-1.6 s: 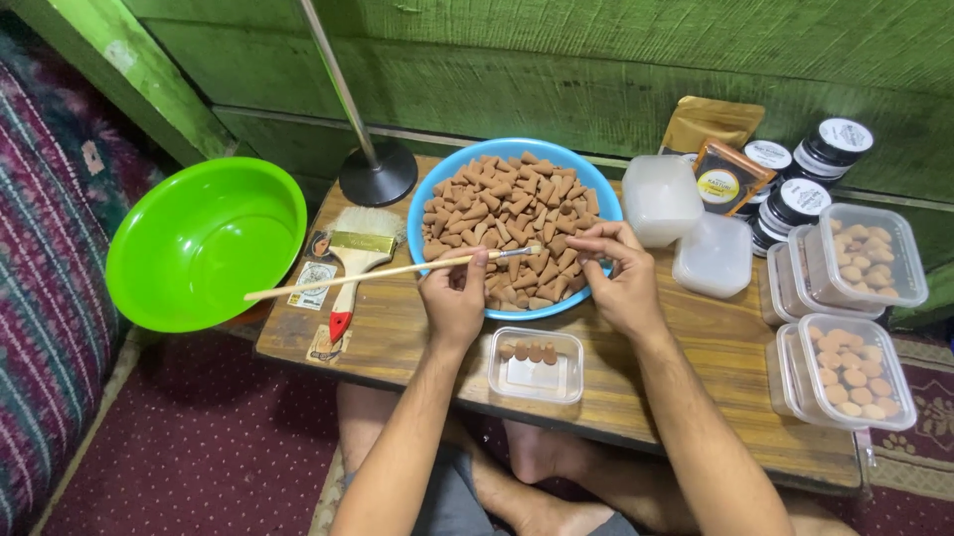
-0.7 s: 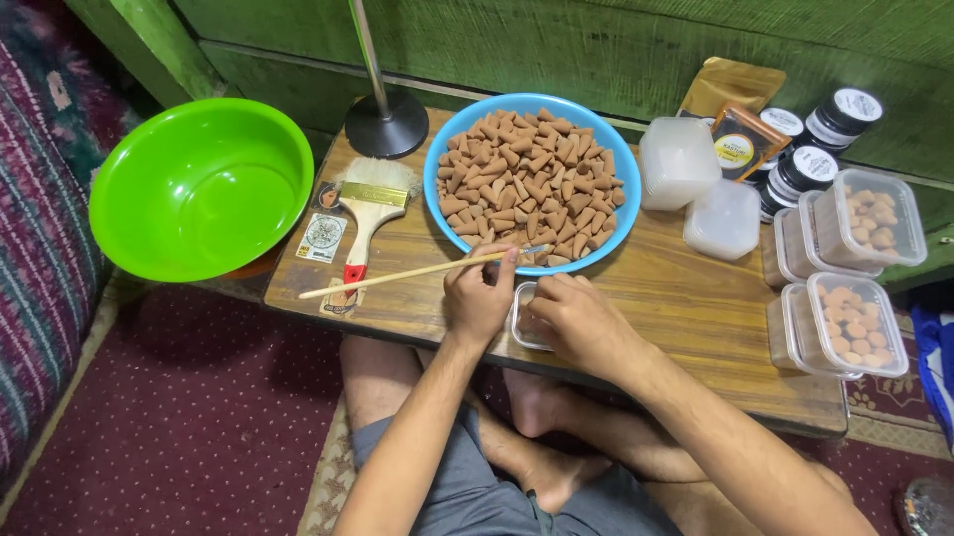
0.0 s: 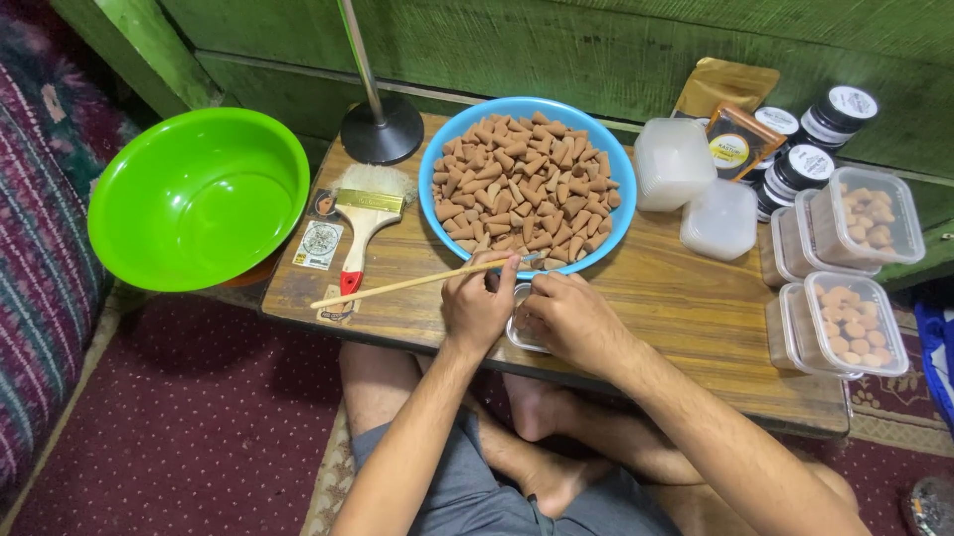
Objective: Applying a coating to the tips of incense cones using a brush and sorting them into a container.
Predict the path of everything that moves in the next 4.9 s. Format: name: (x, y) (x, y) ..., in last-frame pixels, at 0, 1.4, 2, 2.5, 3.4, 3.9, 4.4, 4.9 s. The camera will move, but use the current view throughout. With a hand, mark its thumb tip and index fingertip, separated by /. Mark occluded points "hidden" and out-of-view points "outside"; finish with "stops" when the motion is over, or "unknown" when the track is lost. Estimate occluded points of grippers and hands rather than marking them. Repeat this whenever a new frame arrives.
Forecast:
thin long-handled paintbrush: (428, 278) (388, 223) (431, 191) (418, 180) (415, 191) stops
left hand: (519, 259)/(515, 256) (482, 192)/(482, 191) (521, 193)/(523, 187) (512, 180)/(517, 179) (503, 190)/(506, 184) stops
right hand: (532, 324)/(538, 322) (574, 204)/(577, 181) (577, 218)/(591, 181) (587, 211)/(599, 178) (589, 206)/(597, 180) stops

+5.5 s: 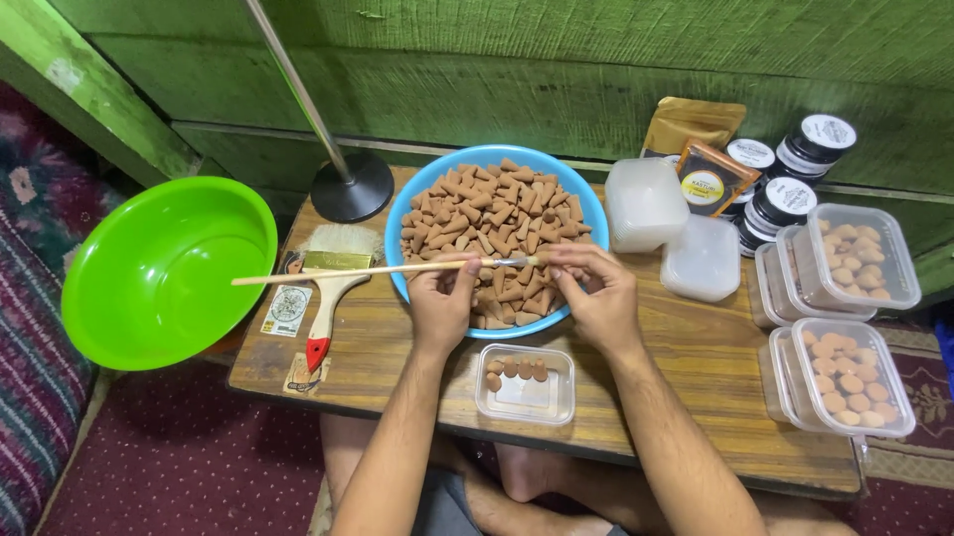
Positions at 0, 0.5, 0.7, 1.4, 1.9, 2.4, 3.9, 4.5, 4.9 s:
left hand: (477, 262)/(479, 252) (484, 265)/(484, 258) (471, 260)/(475, 253) (475, 263)/(479, 257) (483, 270)/(477, 264) (479, 266)/(464, 255) (476, 267)/(461, 266) stops
right hand: (551, 270)/(550, 254) (540, 279)/(539, 262) (555, 268)/(556, 246) (553, 270)/(552, 251) (543, 280)/(544, 254) (546, 276)/(545, 256) (551, 279)/(548, 258) (547, 282)/(548, 252) (536, 283)/(538, 257)

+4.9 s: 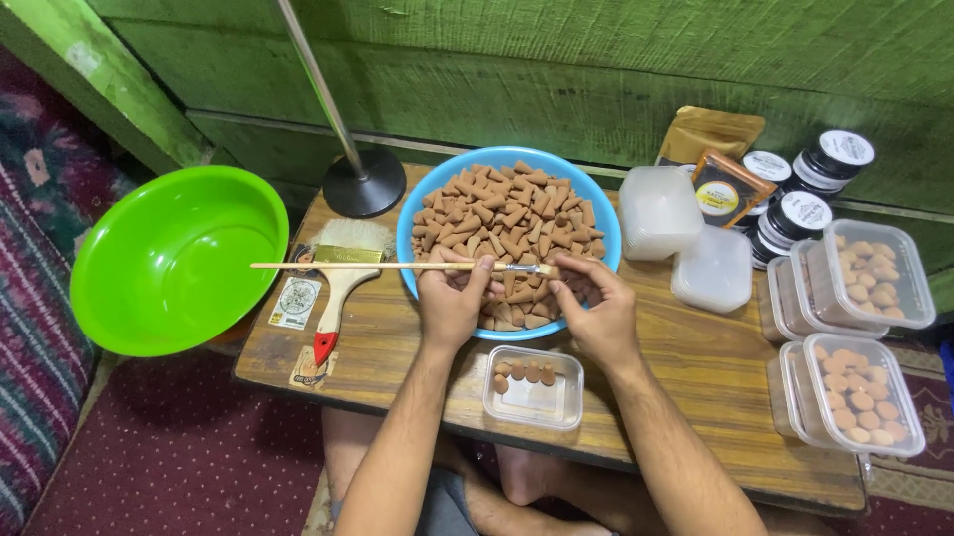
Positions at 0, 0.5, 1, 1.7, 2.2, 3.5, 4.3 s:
right hand: (547, 283)/(550, 258) (563, 278)/(568, 250) (573, 272)/(577, 247) (553, 285)/(556, 259) (553, 281)/(555, 268) (562, 276)/(568, 257) (568, 281)/(588, 240)

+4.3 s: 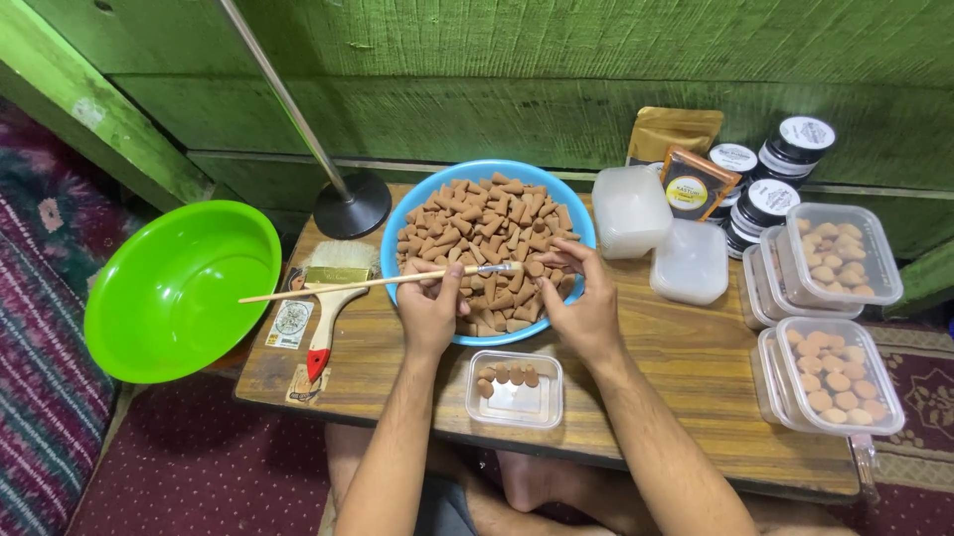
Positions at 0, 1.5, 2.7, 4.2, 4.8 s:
right hand: (541, 282)/(554, 241) (535, 275)/(535, 266) (529, 276)/(534, 266) (525, 292)/(518, 273) (525, 287)/(526, 265)

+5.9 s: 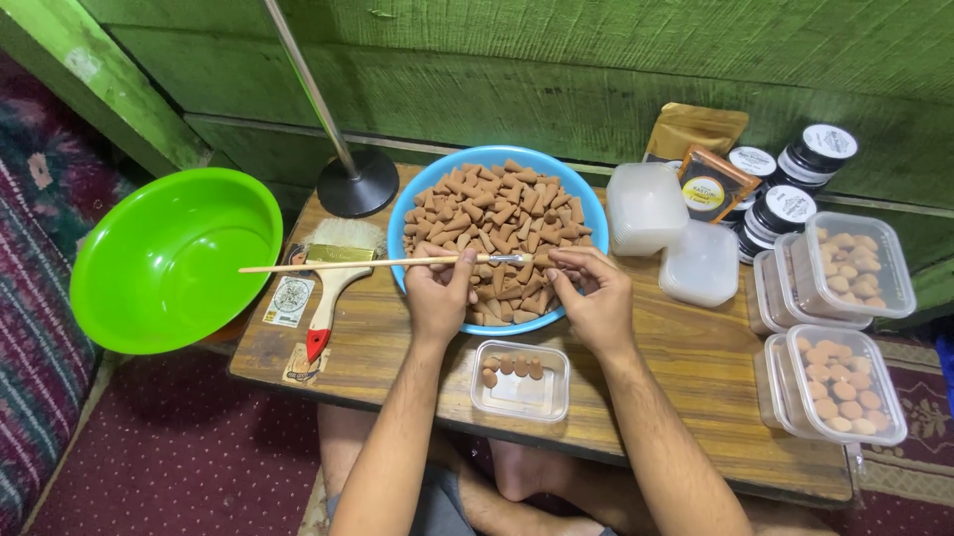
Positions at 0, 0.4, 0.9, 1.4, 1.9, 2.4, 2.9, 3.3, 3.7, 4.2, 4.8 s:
thin long-handled paintbrush: (386, 262) (392, 260) (392, 261) (389, 264) (393, 266) (391, 268) (389, 270) (387, 265) (385, 284) (373, 350) (386, 357)
brown incense cone: (544, 261) (546, 262) (546, 262) (551, 261) (549, 265) (543, 269) (546, 265) (543, 260) (566, 259) (550, 367) hidden
left hand: (469, 253)/(458, 256) (473, 254)/(461, 258) (472, 254)/(459, 260) (473, 255)/(460, 260) (477, 261)/(466, 265) (478, 263)/(465, 266) (472, 259)/(460, 263) (474, 258)/(460, 262) (466, 257)/(450, 264) (462, 312)/(443, 321) (490, 324)/(470, 332)
right hand: (549, 273)/(550, 252) (548, 273)/(551, 248) (550, 275)/(549, 255) (560, 272)/(558, 250) (551, 278)/(549, 253) (540, 280)/(536, 256) (554, 273)/(553, 253) (552, 270)/(554, 251) (571, 271)/(569, 249) (563, 375)/(542, 363) (557, 377)/(556, 382)

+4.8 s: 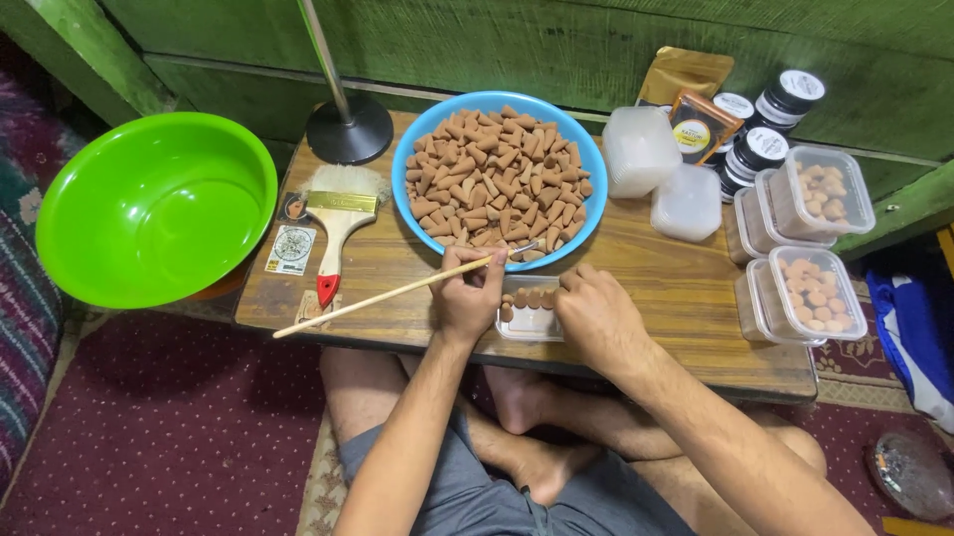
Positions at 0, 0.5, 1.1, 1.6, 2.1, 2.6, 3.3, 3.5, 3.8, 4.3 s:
thin long-handled paintbrush: (408, 287) (419, 290) (418, 293) (372, 227) (366, 236) (362, 237) (400, 206) (394, 197) (404, 189) (401, 195)
brown incense cone: hidden hidden hidden hidden (543, 214) (538, 213) (546, 190) stops
left hand: (507, 252)/(488, 260) (513, 253)/(495, 260) (513, 253)/(495, 260) (458, 189)/(446, 202) (451, 194)/(437, 206) (445, 192)/(432, 203) (486, 189)/(472, 194) (486, 182)/(471, 187) (486, 187)/(474, 190) (485, 191)/(473, 193)
right hand: (566, 302)/(566, 306) (564, 299)/(573, 299) (575, 299)/(577, 297) (553, 223)/(548, 218) (554, 217)/(543, 208) (553, 216)/(536, 201) (543, 201)/(552, 170) (552, 195)/(564, 166) (547, 201)/(560, 172) (543, 202)/(549, 176)

